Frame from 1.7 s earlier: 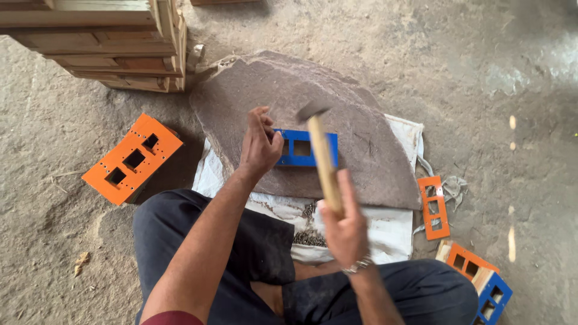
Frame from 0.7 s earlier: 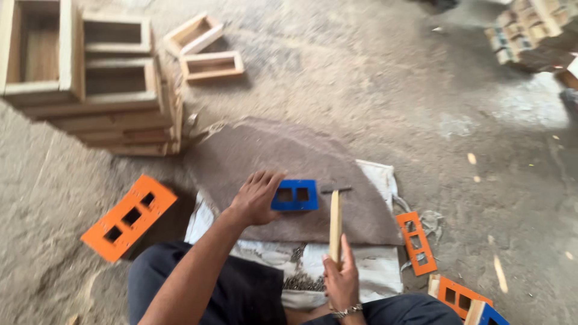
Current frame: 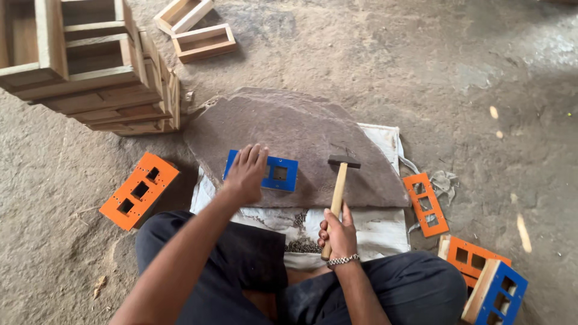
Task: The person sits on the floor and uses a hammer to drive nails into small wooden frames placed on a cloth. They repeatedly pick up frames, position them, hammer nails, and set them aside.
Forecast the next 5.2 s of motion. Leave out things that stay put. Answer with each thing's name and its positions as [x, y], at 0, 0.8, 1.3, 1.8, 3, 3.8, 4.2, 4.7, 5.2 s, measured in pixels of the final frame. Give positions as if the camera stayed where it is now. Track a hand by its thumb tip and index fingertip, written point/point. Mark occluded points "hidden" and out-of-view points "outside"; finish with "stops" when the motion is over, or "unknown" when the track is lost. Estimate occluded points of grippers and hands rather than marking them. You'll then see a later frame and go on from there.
wooden-handled hammer: [339, 194] [334, 188] [334, 186] [336, 194] [320, 187] [314, 184] [311, 185] [316, 181] [313, 185]
wooden box with blue faceplate: [262, 171] [271, 169] [271, 169] [271, 169] [261, 177] [276, 176] stops
left hand: [252, 189]/[265, 154] [301, 234]/[303, 230] [297, 226]/[297, 226] [305, 216]/[302, 213] [279, 161]/[279, 157] [289, 161]/[282, 141] [290, 161]/[280, 140] stops
right hand: [327, 212]/[338, 198] [322, 205]/[332, 194] [318, 200]/[333, 187] [323, 210]/[330, 199] [308, 224]/[330, 204] [314, 222]/[325, 194] stops

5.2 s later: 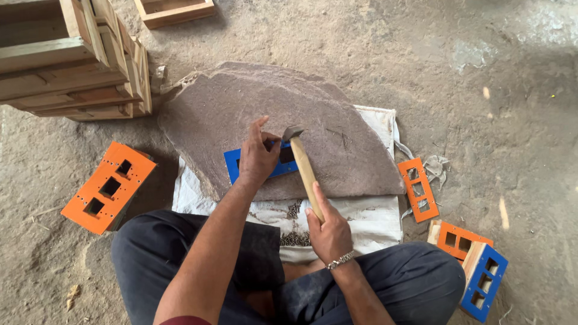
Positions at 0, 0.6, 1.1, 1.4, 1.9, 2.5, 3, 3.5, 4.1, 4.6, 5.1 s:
wooden-handled hammer: [304, 172] [306, 171] [310, 169] [311, 167] [335, 148] [325, 174] [331, 183] [325, 173] [352, 170] [300, 185] [339, 170]
wooden box with blue faceplate: [264, 160] [264, 159] [264, 161] [264, 161] [267, 160] [268, 160] [260, 158] [281, 152] [298, 173] [298, 177] [288, 168]
left hand: [278, 143]/[266, 117] [279, 142]/[265, 117] [278, 143]/[265, 116] [279, 142]/[264, 116] [273, 142]/[260, 116] [272, 137]/[266, 121] [236, 179]/[236, 130] [247, 169]/[246, 124] [260, 167]/[252, 146] [270, 167]/[251, 133] [292, 204]/[292, 199]
right hand: [307, 211]/[318, 181] [308, 211]/[319, 182] [309, 210]/[321, 182] [310, 211]/[322, 183] [337, 198]/[354, 169] [322, 213]/[341, 187] [318, 195]/[320, 191] [310, 185]/[313, 181] [330, 200]/[353, 183] [306, 228]/[316, 196] [328, 197]/[347, 175]

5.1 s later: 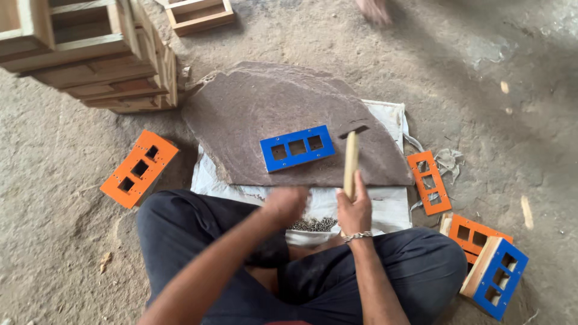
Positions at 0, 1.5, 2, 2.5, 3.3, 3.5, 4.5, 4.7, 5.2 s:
wooden-handled hammer: [350, 165] [339, 173] [339, 172] [340, 172] [337, 167] [315, 174] [307, 170] [320, 150] [318, 164]
wooden box with blue faceplate: [297, 148] [297, 148] [297, 148] [297, 148] [286, 150] stops
left hand: [305, 198]/[305, 193] [298, 204]/[296, 199] [294, 197]/[294, 193] [291, 185]/[291, 182] [273, 146]/[275, 143] [275, 146]/[277, 143] [278, 148]/[263, 123] [273, 148]/[258, 124] [272, 147]/[265, 134]
right hand: [339, 191]/[359, 170] [327, 193]/[345, 174] [327, 194]/[345, 175] [328, 195]/[345, 175] [329, 204]/[349, 176] [319, 214]/[330, 185] [311, 209]/[317, 179] [326, 196]/[340, 164] [321, 206]/[331, 177]

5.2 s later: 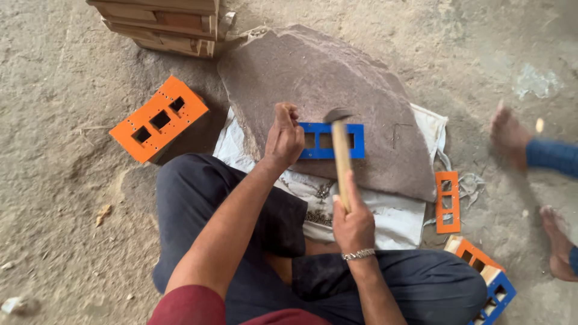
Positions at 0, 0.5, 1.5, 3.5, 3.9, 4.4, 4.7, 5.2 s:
wooden-handled hammer: [341, 155] [356, 175] [320, 156] [317, 173] [327, 168] [328, 163] [331, 167] [336, 167]
wooden box with blue faceplate: [325, 141] [321, 136] [438, 247] [481, 272] stops
small open wooden frame: hidden hidden hidden outside [286, 72] [274, 84] [300, 150] [310, 118]
small open wooden frame: hidden hidden hidden outside [265, 36] [255, 38] stops
left hand: [295, 125]/[293, 109] [306, 157]/[313, 117] [435, 271]/[420, 254] outside [247, 68]/[241, 64] [254, 102]/[257, 100] [278, 140]/[275, 122] [275, 119]/[289, 110]
right hand: [333, 198]/[351, 172] [340, 190]/[356, 185] [301, 168]/[317, 162] [302, 203]/[316, 194] [314, 190]/[329, 176] [317, 180]/[331, 167] [320, 178]/[318, 174] [324, 179]/[329, 167]

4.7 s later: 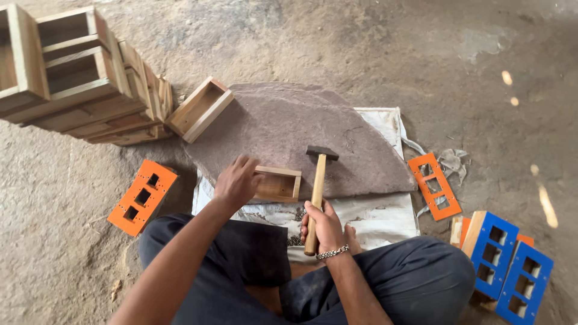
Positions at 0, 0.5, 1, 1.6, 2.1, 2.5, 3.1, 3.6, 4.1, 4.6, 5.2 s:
wooden-handled hammer: [318, 190] [320, 190] [302, 147] [323, 201] [286, 182] [297, 186] [333, 182] [332, 184] [326, 189] stops
small open wooden frame: [269, 184] [259, 155] [255, 151] [256, 150] [295, 159] [293, 159] [269, 160] [269, 160] [269, 160] [267, 183] [267, 183]
orange three-hole faceplate: [143, 197] [143, 197] [143, 197] [143, 197] [143, 197] [143, 197] [158, 191] [210, 164] [271, 159] [267, 178] [266, 177]
left hand: [264, 181]/[257, 166] [250, 165]/[260, 153] [249, 158]/[262, 148] [249, 167]/[237, 156] [282, 171]/[272, 155] [283, 169]/[275, 161] [178, 207]/[156, 185] [225, 185]/[213, 153] [275, 178]/[241, 148] [264, 204]/[238, 172] [240, 197]/[243, 167]
right hand: [309, 204]/[309, 200] [313, 203]/[318, 190] [310, 180]/[319, 149] [323, 228]/[337, 199] [305, 225]/[318, 198] [316, 217]/[327, 182] [332, 196]/[339, 178] [323, 202]/[343, 188] [318, 179]/[339, 155] [293, 209]/[316, 169] [321, 195]/[303, 154]

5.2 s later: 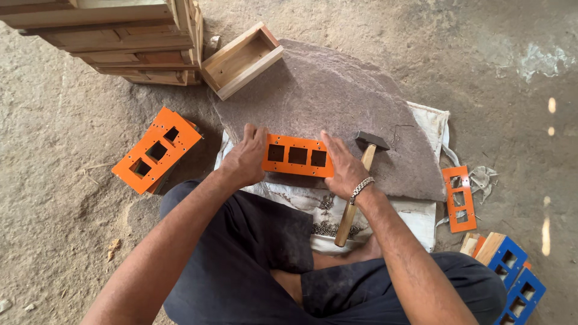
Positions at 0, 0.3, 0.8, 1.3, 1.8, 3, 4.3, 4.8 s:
wooden-handled hammer: [359, 181] [359, 181] [359, 181] [358, 180] [374, 178] [371, 181] [365, 182] [352, 173]
left hand: [253, 166]/[261, 133] [258, 161]/[264, 129] [280, 165]/[269, 148] [286, 161]/[267, 141] [285, 206]/[284, 206] [320, 209]/[322, 207] [311, 138]/[311, 136] [311, 135]/[312, 116]
right hand: [336, 180]/[328, 133] [334, 170]/[326, 119] [314, 175]/[351, 127] [335, 189]/[370, 155] [354, 204]/[381, 183] [348, 203]/[359, 184] [349, 201]/[363, 181] [341, 210]/[357, 182]

